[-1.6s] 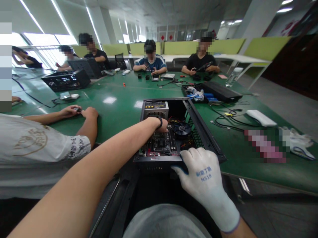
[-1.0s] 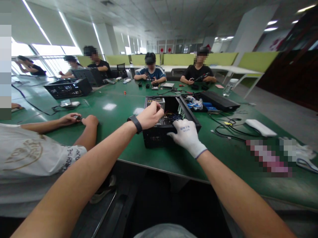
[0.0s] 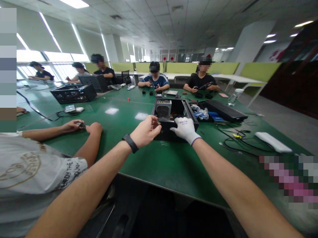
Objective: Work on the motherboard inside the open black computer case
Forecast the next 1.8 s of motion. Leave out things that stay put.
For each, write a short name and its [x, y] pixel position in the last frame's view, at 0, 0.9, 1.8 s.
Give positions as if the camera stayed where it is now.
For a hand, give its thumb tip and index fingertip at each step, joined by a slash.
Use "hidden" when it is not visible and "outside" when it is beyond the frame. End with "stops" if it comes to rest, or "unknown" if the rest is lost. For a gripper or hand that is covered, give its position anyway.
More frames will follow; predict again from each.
open black computer case: [173, 120] [186, 168] [186, 168]
left hand: [162, 127]/[160, 120] [169, 162]/[169, 156] [165, 167]/[167, 158]
right hand: [172, 128]/[177, 123] [194, 217]/[202, 211] [195, 219]/[202, 211]

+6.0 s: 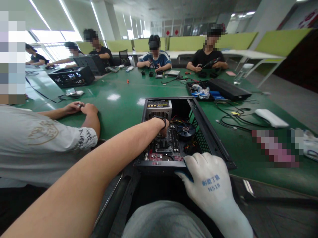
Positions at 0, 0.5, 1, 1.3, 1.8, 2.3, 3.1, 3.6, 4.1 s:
open black computer case: [177, 135] [176, 134] [173, 114] [170, 98] [168, 89] [170, 94] [175, 127] stops
left hand: [164, 139]/[164, 132] [178, 121]/[174, 125] [163, 89]/[162, 98] [153, 95]/[151, 103] [148, 108]/[150, 112] [150, 106]/[149, 100] [167, 126]/[168, 122] [159, 134]/[162, 128] [160, 135]/[162, 127]
right hand: [181, 170]/[187, 165] [179, 172]/[187, 166] [174, 131]/[183, 127] [170, 105]/[176, 101] [171, 94]/[173, 89] [169, 102]/[174, 98] [179, 154]/[185, 150] [180, 159]/[185, 154] [181, 160]/[185, 155]

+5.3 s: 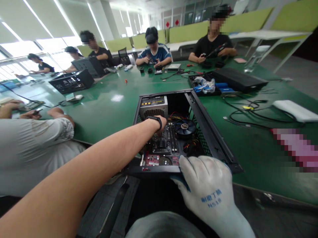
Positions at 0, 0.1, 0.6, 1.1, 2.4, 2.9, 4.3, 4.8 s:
open black computer case: [175, 132] [175, 132] [175, 133] [174, 133] [172, 134] [168, 116] [165, 88] [168, 110]
left hand: [158, 137]/[160, 128] [158, 137]/[161, 128] [158, 138]/[161, 129] [159, 139]/[161, 129] [170, 132]/[165, 126] [158, 96]/[161, 96] [150, 118]/[150, 114] [160, 104]/[159, 97]
right hand: [179, 174]/[181, 161] [179, 174]/[180, 161] [179, 174]/[180, 162] [178, 174]/[181, 161] [174, 174]/[183, 166] [167, 133]/[178, 127] [165, 95]/[171, 89] [168, 127]/[175, 120]

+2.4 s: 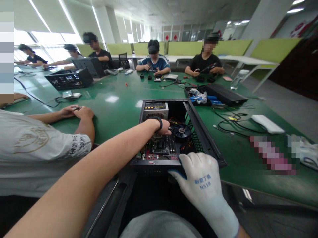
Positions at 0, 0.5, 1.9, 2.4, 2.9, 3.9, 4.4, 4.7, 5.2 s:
open black computer case: [173, 136] [169, 120] [166, 96] [170, 115] [173, 135] stops
left hand: [169, 135]/[164, 130] [165, 103]/[167, 103] [153, 121]/[153, 117] [164, 109]/[163, 104] [161, 135]/[163, 130] [161, 139]/[161, 131] [158, 138]/[160, 131] stops
right hand: [174, 169]/[182, 162] [168, 135]/[177, 130] [165, 101]/[170, 97] [168, 130]/[175, 124] [174, 166]/[181, 161] stops

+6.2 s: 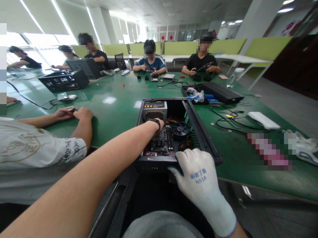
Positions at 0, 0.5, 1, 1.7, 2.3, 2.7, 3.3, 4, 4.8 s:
open black computer case: [171, 133] [171, 133] [171, 134] [171, 133] [165, 99] [164, 92] [166, 99] [170, 131] [172, 137]
left hand: [156, 138]/[159, 130] [156, 139]/[159, 130] [157, 140]/[159, 131] [169, 126]/[164, 124] [152, 94]/[151, 101] [142, 105]/[143, 112] [141, 101]/[143, 104] [165, 127]/[163, 123] [157, 140]/[158, 133]
right hand: [174, 165]/[179, 161] [174, 165]/[179, 161] [174, 166]/[179, 160] [172, 163]/[179, 160] [166, 106]/[172, 102] [166, 96]/[169, 92] [164, 106]/[170, 102] [173, 157]/[180, 153] [174, 169]/[182, 165]

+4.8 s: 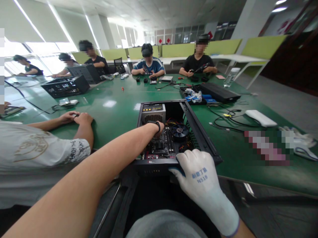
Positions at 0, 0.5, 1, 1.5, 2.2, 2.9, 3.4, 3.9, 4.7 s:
left hand: [157, 140]/[158, 134] [161, 139]/[160, 134] [158, 141]/[159, 133] [157, 141]/[159, 132] [158, 141]/[159, 133] [158, 141]/[158, 132] [159, 142]/[158, 133] [158, 143]/[157, 133] [168, 131]/[163, 130]

